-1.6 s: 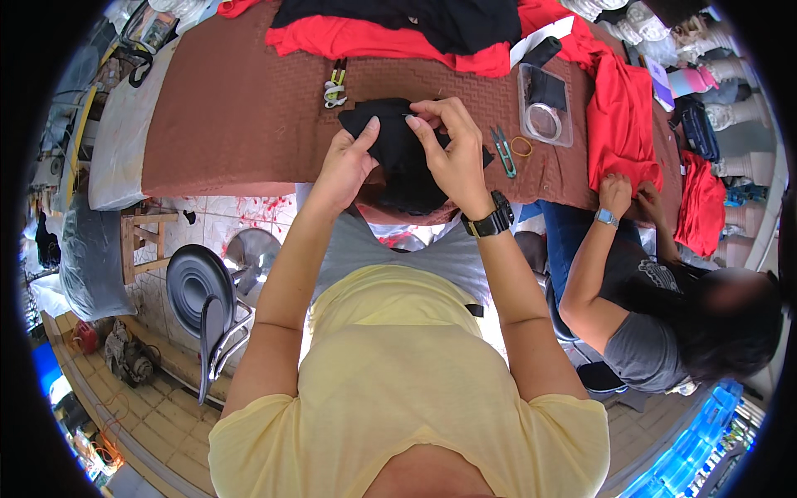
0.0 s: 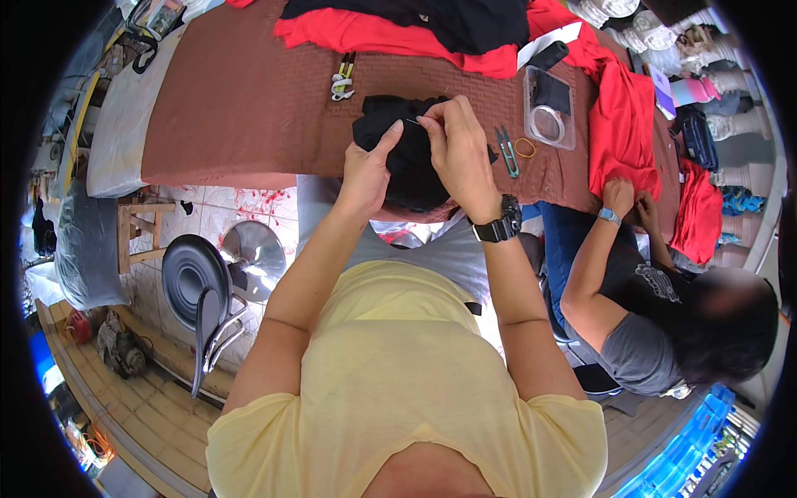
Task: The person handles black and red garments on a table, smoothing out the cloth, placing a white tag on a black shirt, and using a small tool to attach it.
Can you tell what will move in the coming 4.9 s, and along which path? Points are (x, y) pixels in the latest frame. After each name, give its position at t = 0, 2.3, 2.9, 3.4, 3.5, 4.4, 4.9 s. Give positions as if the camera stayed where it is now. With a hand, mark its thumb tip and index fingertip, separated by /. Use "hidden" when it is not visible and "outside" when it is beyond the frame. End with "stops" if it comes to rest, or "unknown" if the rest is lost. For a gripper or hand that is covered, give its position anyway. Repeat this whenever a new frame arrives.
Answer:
black shirt: (411, 149) (436, 142) (423, 135) stops
sewing needle: (415, 122) hidden hidden (430, 108) stops
left hand: (397, 124)/(401, 116) (436, 87)/(438, 91) (423, 99)/(428, 104) (412, 101)/(432, 106) (412, 101)/(432, 106) (411, 104)/(429, 107) (413, 107)/(425, 107)

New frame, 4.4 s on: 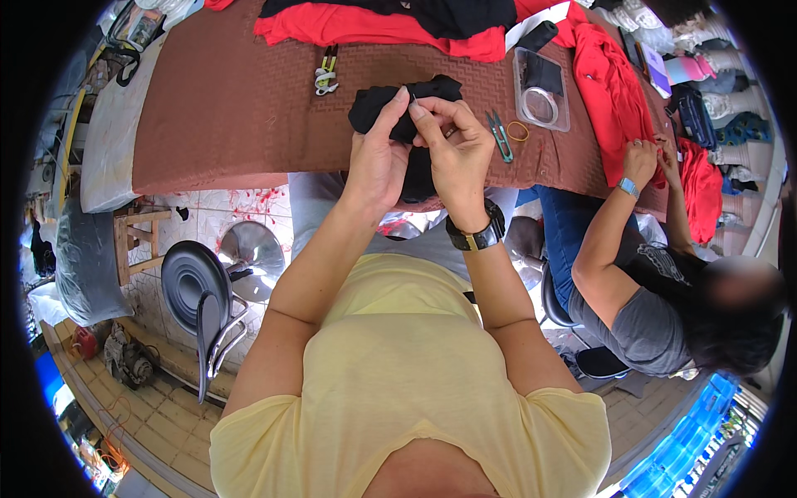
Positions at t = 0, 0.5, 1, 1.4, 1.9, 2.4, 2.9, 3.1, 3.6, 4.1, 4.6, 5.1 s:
black shirt: (408, 126) (407, 126) (407, 126) (406, 125) (405, 126) (412, 125) (409, 124) (413, 126) (421, 138) (419, 138) (413, 139) (411, 139)
sewing needle: (413, 97) (412, 97) (410, 95) (410, 93) (409, 94) (410, 82) (425, 84) (424, 86) (435, 83) (424, 90) (420, 94) (424, 96)
left hand: (396, 93)/(415, 95) (398, 96)/(411, 95) (398, 94)/(409, 92) (396, 94)/(405, 91) (395, 96)/(403, 91) (372, 92)/(403, 85) (384, 108)/(416, 94) (380, 109)/(413, 95) (423, 108)/(418, 103) (423, 108)/(420, 106) (409, 103)/(415, 96) (421, 104)/(419, 105)
right hand: (414, 110)/(414, 103) (413, 111)/(413, 103) (413, 111)/(413, 103) (412, 108)/(413, 103) (411, 106)/(411, 102) (431, 99)/(443, 96) (420, 111)/(429, 106) (435, 105)/(436, 109) (445, 96)/(447, 94) (439, 90)/(442, 88) (430, 109)/(433, 104) (422, 129)/(433, 123)

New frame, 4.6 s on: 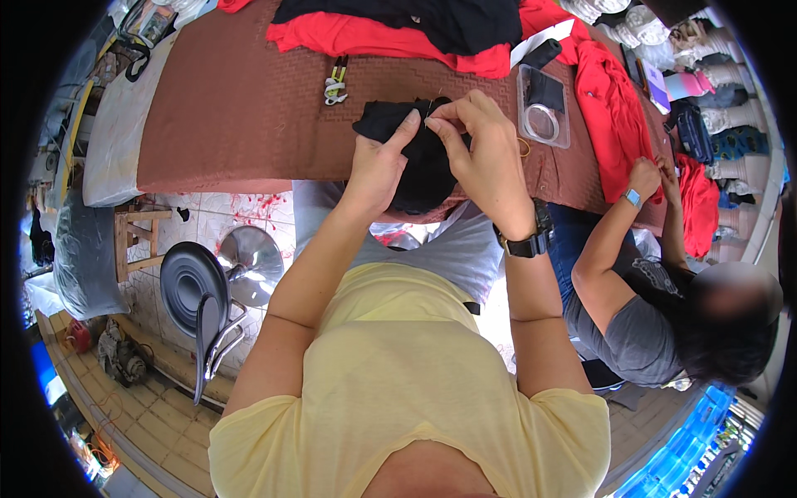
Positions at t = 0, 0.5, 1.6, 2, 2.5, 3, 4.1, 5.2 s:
black shirt: (420, 153) (419, 154) (425, 156) (398, 147) (403, 150) (422, 155) (419, 155) (413, 156)
left hand: (417, 118)/(423, 111) (430, 120)/(427, 120) (402, 132)/(398, 124) (379, 120)/(389, 115) (382, 118)/(391, 113) (381, 144)/(397, 126) (405, 159)/(396, 144) (378, 132)/(386, 125)
right hand: (438, 125)/(441, 121) (429, 144)/(440, 139) outside (403, 155)/(408, 154) (413, 149)/(421, 146) (502, 15)/(506, 11) outside (427, 30)/(423, 18)

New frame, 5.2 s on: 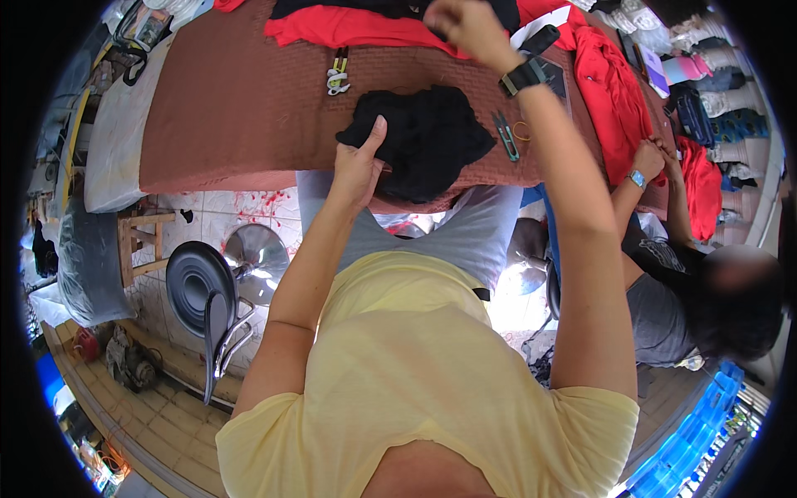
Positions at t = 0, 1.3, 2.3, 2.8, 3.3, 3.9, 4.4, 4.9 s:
green thread snips: (506, 137) hidden (414, 148) (383, 137) (384, 135) (497, 113) (511, 115) (511, 115)
left hand: (383, 118)/(391, 112) (354, 135)/(351, 125) (359, 107)/(361, 108) (362, 116)/(365, 116) (367, 120)/(369, 121) (341, 110)/(345, 110) (277, 64)/(294, 54) (61, 299)/(68, 302)
right hand: (427, 18)/(423, 7) (481, 98)/(483, 82) (415, 126)/(395, 137) (386, 120)/(371, 142) (384, 118)/(373, 141) (491, 111)/(498, 105) (386, 81)/(380, 87) (477, 59)/(474, 60)

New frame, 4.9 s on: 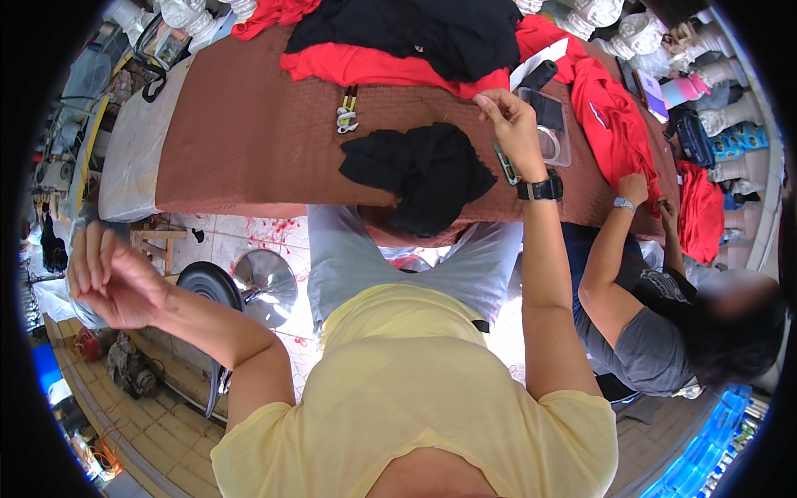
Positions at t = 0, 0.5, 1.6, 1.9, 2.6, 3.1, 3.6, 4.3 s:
sewing needle: hidden hidden (394, 146) (392, 155) (404, 169) (411, 159) (401, 162) hidden
left hand: (79, 300)/(85, 304) (169, 213)/(168, 190) (383, 159)/(382, 158) (381, 156)/(379, 154) (396, 165)/(395, 163) (405, 164)/(404, 156) (399, 168)/(396, 163) (294, 219)/(287, 217)
right hand: (477, 99)/(475, 99) (453, 112)/(454, 111) (399, 157)/(395, 150) (397, 165)/(396, 158) (409, 175)/(410, 171) (409, 166)/(410, 161) (408, 173)/(405, 162) (639, 51)/(625, 44)

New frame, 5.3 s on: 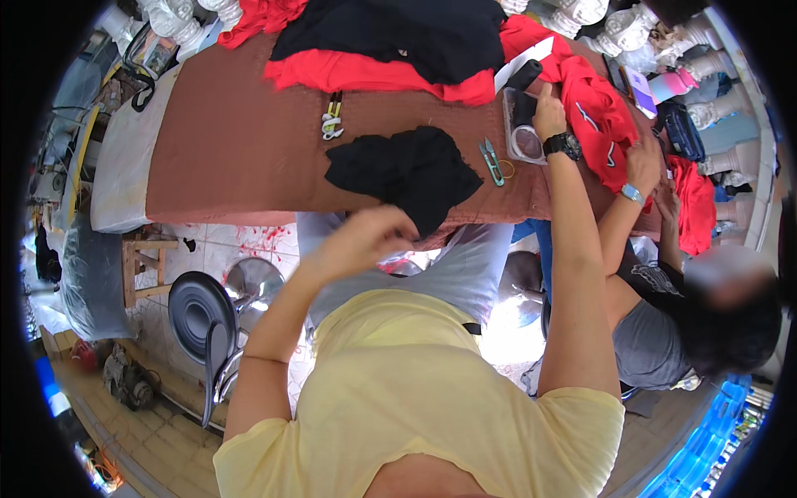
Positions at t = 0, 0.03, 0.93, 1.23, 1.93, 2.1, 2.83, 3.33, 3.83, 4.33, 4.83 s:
black shirt: (408, 174) (408, 174) (357, 130) (365, 148) (372, 160) (365, 152) (352, 156) (256, 163) (377, 159) (380, 169) (362, 160)
left hand: (408, 250)/(411, 235) (394, 235)/(397, 219) (219, 76)/(246, 68) (247, 114)/(292, 121) (316, 172)/(309, 169) (300, 152)/(293, 155) (256, 72)/(265, 78) unknown
right hand: (543, 104)/(545, 92) (542, 104)/(544, 93) (474, 80)/(469, 80) (416, 131)/(424, 115) (374, 107)/(368, 87) (387, 89)/(385, 83) (306, 135)/(271, 86) (405, 175)/(387, 124) (526, 13)/(508, 11) (460, 127)/(465, 115) (435, 134)/(432, 126)

